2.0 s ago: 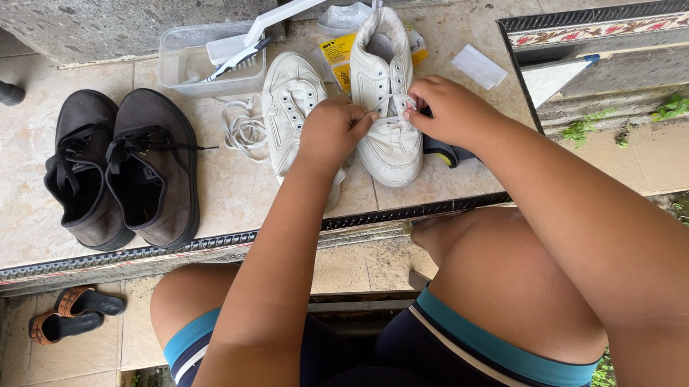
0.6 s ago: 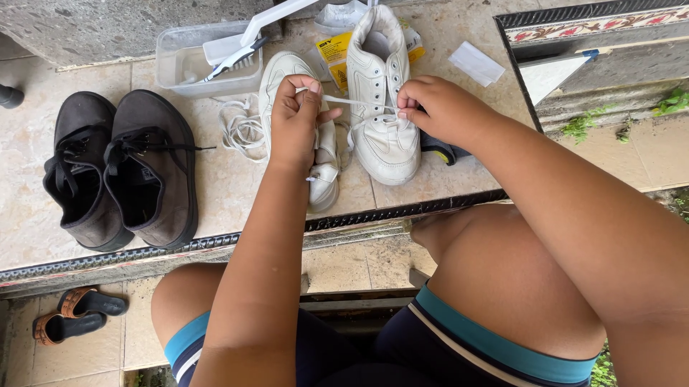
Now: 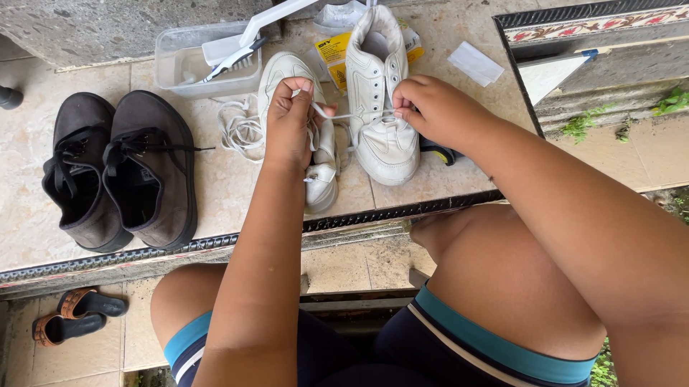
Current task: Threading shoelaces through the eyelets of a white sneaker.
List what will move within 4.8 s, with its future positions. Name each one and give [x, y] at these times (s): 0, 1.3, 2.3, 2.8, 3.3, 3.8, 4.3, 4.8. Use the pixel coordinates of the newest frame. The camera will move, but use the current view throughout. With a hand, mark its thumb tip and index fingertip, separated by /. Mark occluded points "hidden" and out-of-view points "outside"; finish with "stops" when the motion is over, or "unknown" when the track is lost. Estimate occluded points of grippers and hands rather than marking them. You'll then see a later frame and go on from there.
left hand: [309, 86]/[309, 85] [367, 123]/[367, 117] [358, 117]/[356, 121] [357, 118]/[356, 119] [355, 118]/[357, 118] [353, 118]/[355, 118] [353, 118]/[355, 118] [345, 116]/[345, 123]
right hand: [402, 114]/[402, 110] [399, 113]/[404, 112] [399, 120]/[398, 116] [398, 117]/[395, 117] [387, 114]/[382, 114] [398, 116]/[395, 116] [401, 114]/[393, 116] [394, 122]/[390, 116]

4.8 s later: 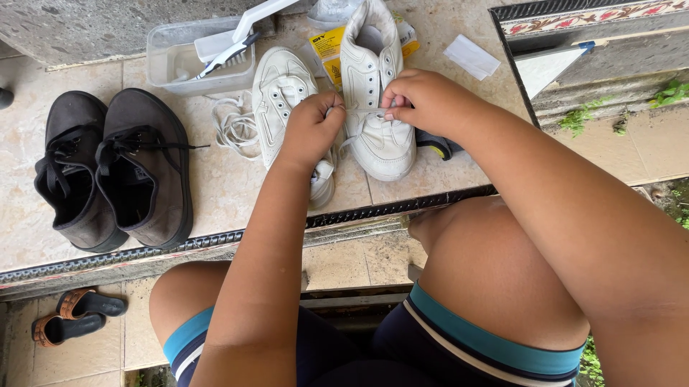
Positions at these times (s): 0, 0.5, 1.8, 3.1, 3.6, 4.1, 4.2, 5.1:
white shoelace: [366, 112] [365, 111] [365, 109] [389, 109] [386, 108] [384, 110] [381, 109] [366, 101]
left hand: [339, 112]/[339, 119] [338, 111]/[337, 120] [336, 107]/[341, 114] [378, 112]/[375, 109] [380, 113]/[378, 107] [369, 115]/[367, 110] [361, 112]/[362, 108] [338, 71]/[350, 79]
right hand: [389, 117]/[385, 111] [395, 109]/[387, 111] [404, 108]/[388, 107] [397, 105]/[398, 102] [393, 105]/[395, 103] [394, 108]/[396, 105] stops

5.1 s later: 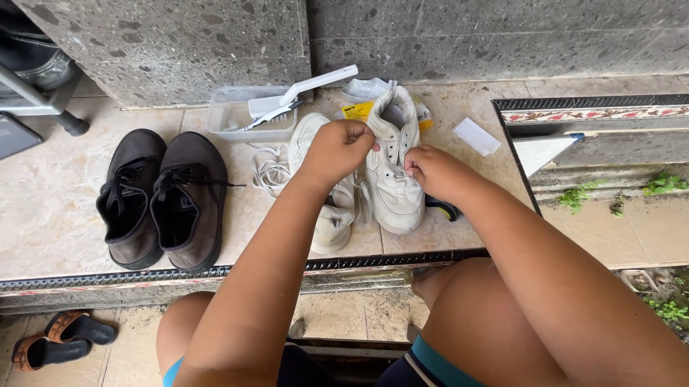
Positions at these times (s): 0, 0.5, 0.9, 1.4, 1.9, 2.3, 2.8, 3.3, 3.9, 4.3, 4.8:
white shoelace: [388, 164] [390, 170] [394, 173] [367, 158] [367, 163] [362, 170] [364, 163] [366, 148] [369, 164] [366, 162] [369, 155]
left hand: [369, 140]/[377, 146] [380, 175]/[379, 137] [386, 177]/[381, 173] [308, 132]/[319, 138] [299, 130]/[306, 122] [299, 132]/[305, 122] [297, 133]/[308, 124] [308, 142]/[299, 119] [304, 131]/[305, 123] [308, 133]/[311, 123] [303, 147]/[318, 131]
right hand: [409, 173]/[413, 173] [410, 174]/[413, 172] [410, 176]/[412, 170] [409, 174]/[409, 168] [411, 169]/[415, 168] [401, 172]/[403, 167] [406, 164]/[407, 165] [413, 155]/[411, 158] [399, 173]/[397, 163] [393, 156]/[395, 156] [409, 155]/[411, 150]

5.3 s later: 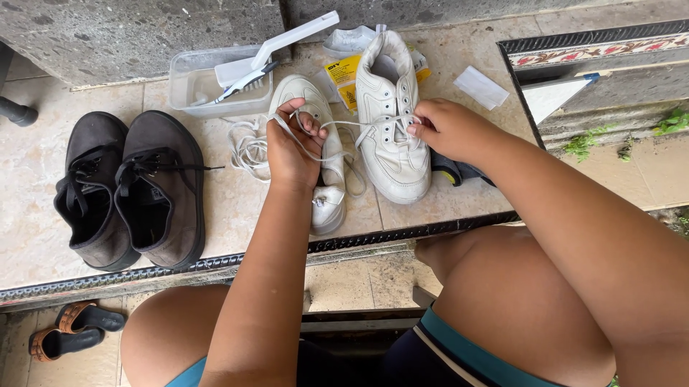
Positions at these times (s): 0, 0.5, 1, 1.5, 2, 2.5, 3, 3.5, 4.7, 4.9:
white shoelace: [362, 126] [364, 132] [365, 128] [366, 132] [364, 132] [365, 127] [383, 122] [378, 122] [376, 121] [377, 113]
left hand: [286, 119]/[300, 101] [288, 117]/[300, 101] [287, 116]/[301, 101] [288, 115]/[302, 102] [288, 116]/[302, 101] [289, 116]/[303, 101] [380, 147]/[375, 135] [368, 128]/[365, 136] [359, 125]/[356, 134] [361, 126]/[357, 129]
right hand: [414, 127]/[420, 127] [412, 134]/[419, 128] [415, 125]/[421, 123] [414, 127]/[419, 125] [413, 129]/[420, 125] [416, 122]/[422, 122] [413, 130]/[421, 128] [421, 128]/[416, 118] [420, 120]/[419, 107] [417, 116]/[412, 97]

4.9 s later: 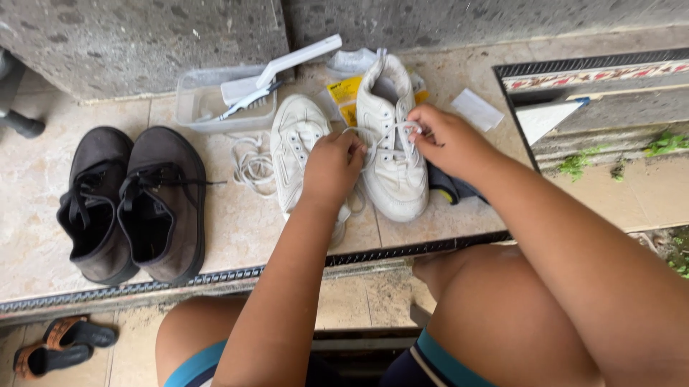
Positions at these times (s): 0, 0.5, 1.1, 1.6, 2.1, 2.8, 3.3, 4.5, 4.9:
white shoelace: [377, 135] [372, 150] [376, 147] [376, 150] [377, 156] [371, 148] [377, 151] [386, 148] [387, 147]
left hand: [361, 147]/[357, 150] [341, 123]/[328, 94] [358, 150]/[355, 149] [363, 154]/[360, 145] [359, 157]/[362, 155] [352, 148]/[357, 141] [359, 152]/[360, 142] [378, 157]/[375, 157] [375, 157]/[377, 152]
right hand: [415, 139]/[410, 121] [397, 156]/[393, 141] [412, 158]/[416, 152] [415, 158]/[416, 152] [418, 158]/[415, 154] [416, 163]/[414, 155] [413, 161]/[416, 156] [409, 151]/[407, 146] [404, 155]/[404, 143]

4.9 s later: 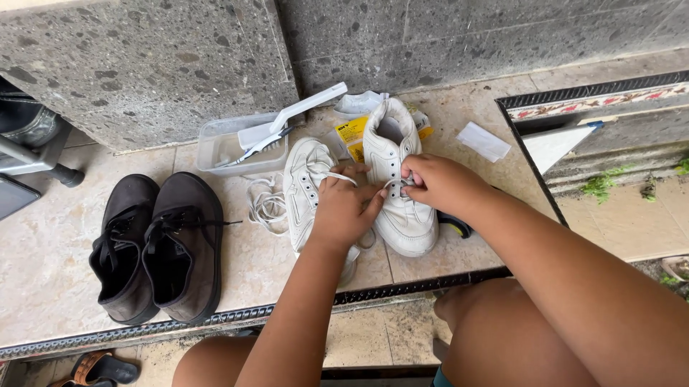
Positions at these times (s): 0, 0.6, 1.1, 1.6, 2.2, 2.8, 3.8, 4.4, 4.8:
white shoelace: [393, 183] [387, 186] [389, 191] [387, 183] [384, 180] [377, 183] [381, 186] [383, 195] [384, 194]
left hand: [382, 193]/[384, 187] [376, 192]/[377, 181] [378, 200]/[373, 187] [375, 193]/[375, 187] [363, 189]/[372, 189] [338, 177]/[353, 165] [348, 177]/[346, 161] [337, 192]/[344, 168] [336, 192]/[354, 181]
right hand: [410, 190]/[410, 178] [415, 186]/[414, 179] [429, 195]/[422, 188] [423, 188]/[417, 176] [414, 186]/[404, 171] [416, 190]/[413, 183] [421, 188]/[421, 185] [430, 191]/[427, 186] [432, 192]/[430, 187]

